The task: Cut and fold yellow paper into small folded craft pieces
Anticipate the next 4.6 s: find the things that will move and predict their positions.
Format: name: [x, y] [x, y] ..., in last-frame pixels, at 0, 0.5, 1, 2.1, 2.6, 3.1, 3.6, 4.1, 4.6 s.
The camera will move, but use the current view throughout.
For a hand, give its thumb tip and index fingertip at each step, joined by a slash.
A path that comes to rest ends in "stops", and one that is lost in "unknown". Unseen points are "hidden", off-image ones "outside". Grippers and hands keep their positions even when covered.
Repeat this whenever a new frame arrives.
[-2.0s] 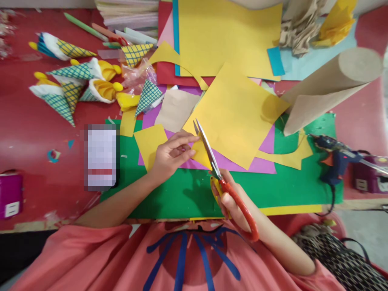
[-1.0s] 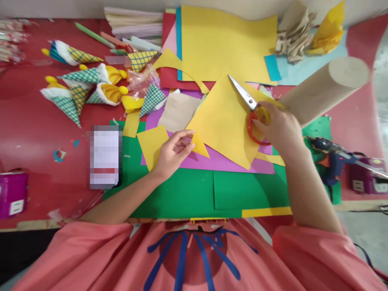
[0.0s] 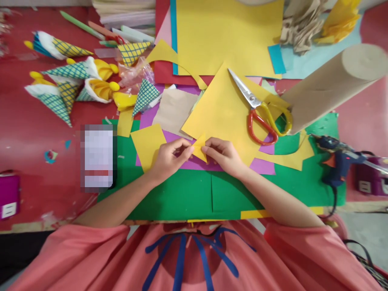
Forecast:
small folded yellow paper triangle: [199, 149] [202, 144] [209, 130] [162, 127] stops
yellow paper rectangle: [147, 143] [147, 143] [159, 161] [178, 160] [209, 144] [211, 144] [212, 153] [202, 155] [205, 150]
left hand: [195, 150]/[190, 154] [190, 145]/[192, 148] [170, 136]/[175, 122] [178, 144]/[174, 145] [190, 150]/[186, 122] [177, 144]/[196, 136] [192, 165]/[201, 164] [197, 159]/[202, 149] [202, 169]/[207, 157]
right hand: [200, 148]/[207, 156] [203, 144]/[207, 147] [216, 130]/[212, 133] [210, 145]/[200, 141] [227, 131]/[219, 127] [228, 130]/[220, 126] [239, 120]/[230, 121] [200, 168]/[206, 166] [211, 155]/[211, 155]

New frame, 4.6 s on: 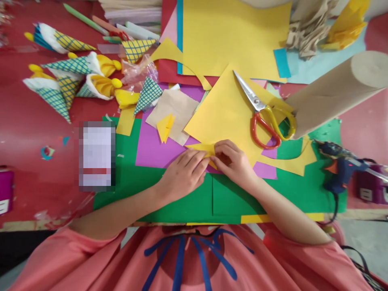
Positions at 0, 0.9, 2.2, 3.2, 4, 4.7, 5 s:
left hand: [204, 171]/[210, 159] [203, 172]/[209, 154] [207, 174]/[210, 153] [207, 174]/[212, 154] [207, 174]/[212, 153] [204, 178]/[210, 155] [204, 185]/[211, 158]
right hand: [213, 157]/[214, 157] [217, 156]/[209, 149] stops

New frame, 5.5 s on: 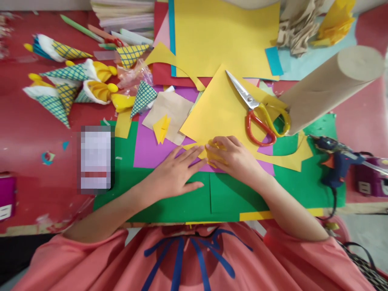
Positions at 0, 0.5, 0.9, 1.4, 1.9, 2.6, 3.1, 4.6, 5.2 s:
yellow paper rectangle: [209, 154] [207, 152] [209, 152] [209, 150] [208, 138] [200, 139] [200, 144] [197, 155] [198, 155]
left hand: [202, 183]/[209, 162] [182, 169]/[188, 148] [182, 167]/[186, 147] [196, 162]/[194, 143] [199, 145]/[192, 149] [193, 144]/[188, 130] [197, 154]/[200, 142] [195, 154]/[198, 143] [194, 149]/[197, 145]
right hand: [211, 159]/[207, 149] [211, 163]/[206, 148] [216, 160]/[212, 139] [218, 151]/[216, 140] [228, 128]/[234, 108] [214, 139]/[215, 124] [205, 151]/[202, 141] [204, 155]/[202, 149] [205, 148]/[201, 146]

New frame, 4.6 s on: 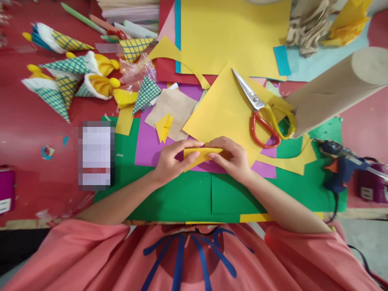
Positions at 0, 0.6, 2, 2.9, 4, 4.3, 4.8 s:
yellow paper rectangle: [201, 155] [201, 155] [202, 154] [201, 158] [197, 160] [196, 164] [196, 165]
left hand: [198, 154]/[202, 143] [198, 149]/[201, 145] [196, 146]/[199, 141] [199, 151]/[201, 149] [200, 151]/[199, 153] stops
right hand: [207, 156]/[205, 149] [208, 148]/[205, 146] [209, 147]/[207, 147] unknown

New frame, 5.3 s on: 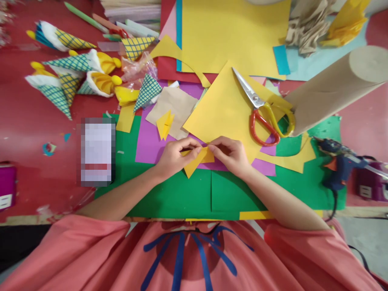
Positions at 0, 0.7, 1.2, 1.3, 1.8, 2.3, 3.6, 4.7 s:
yellow paper rectangle: [198, 158] [202, 151] [202, 154] [202, 154] [205, 145] [205, 155] [206, 152] [201, 146]
left hand: [201, 149]/[201, 149] [196, 141]/[196, 140] [197, 142]/[201, 142] [196, 140]/[200, 142] [197, 144]/[194, 126] [202, 152]/[205, 140] [199, 145]/[200, 137] [193, 138]/[194, 131]
right hand: [209, 145]/[208, 149] [213, 143]/[212, 146] [209, 147]/[209, 150] [209, 146]/[209, 150] [216, 139]/[218, 148] [208, 148]/[217, 155] [212, 143]/[215, 151] [209, 145]/[212, 150]

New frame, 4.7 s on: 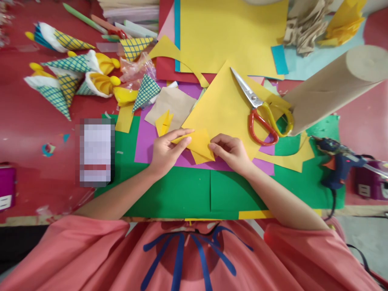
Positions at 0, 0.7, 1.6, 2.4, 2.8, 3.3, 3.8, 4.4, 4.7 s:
yellow paper rectangle: [199, 145] [196, 143] [195, 139] [195, 138] [197, 142] [203, 151] [204, 154] [199, 147] [196, 144]
left hand: [192, 138]/[192, 130] [187, 134]/[186, 126] [184, 131]/[183, 122] [184, 130]/[182, 122] [187, 133]/[186, 126] [196, 145]/[198, 136] [199, 148]/[201, 139] [192, 139]/[193, 131] [188, 136]/[188, 128]
right hand: [208, 144]/[211, 149] [208, 145]/[210, 151] [208, 144]/[209, 151] [207, 147]/[209, 155] [206, 148]/[211, 156] [207, 147]/[218, 156] [210, 142]/[214, 151] [207, 146]/[211, 154] [206, 147]/[209, 154]

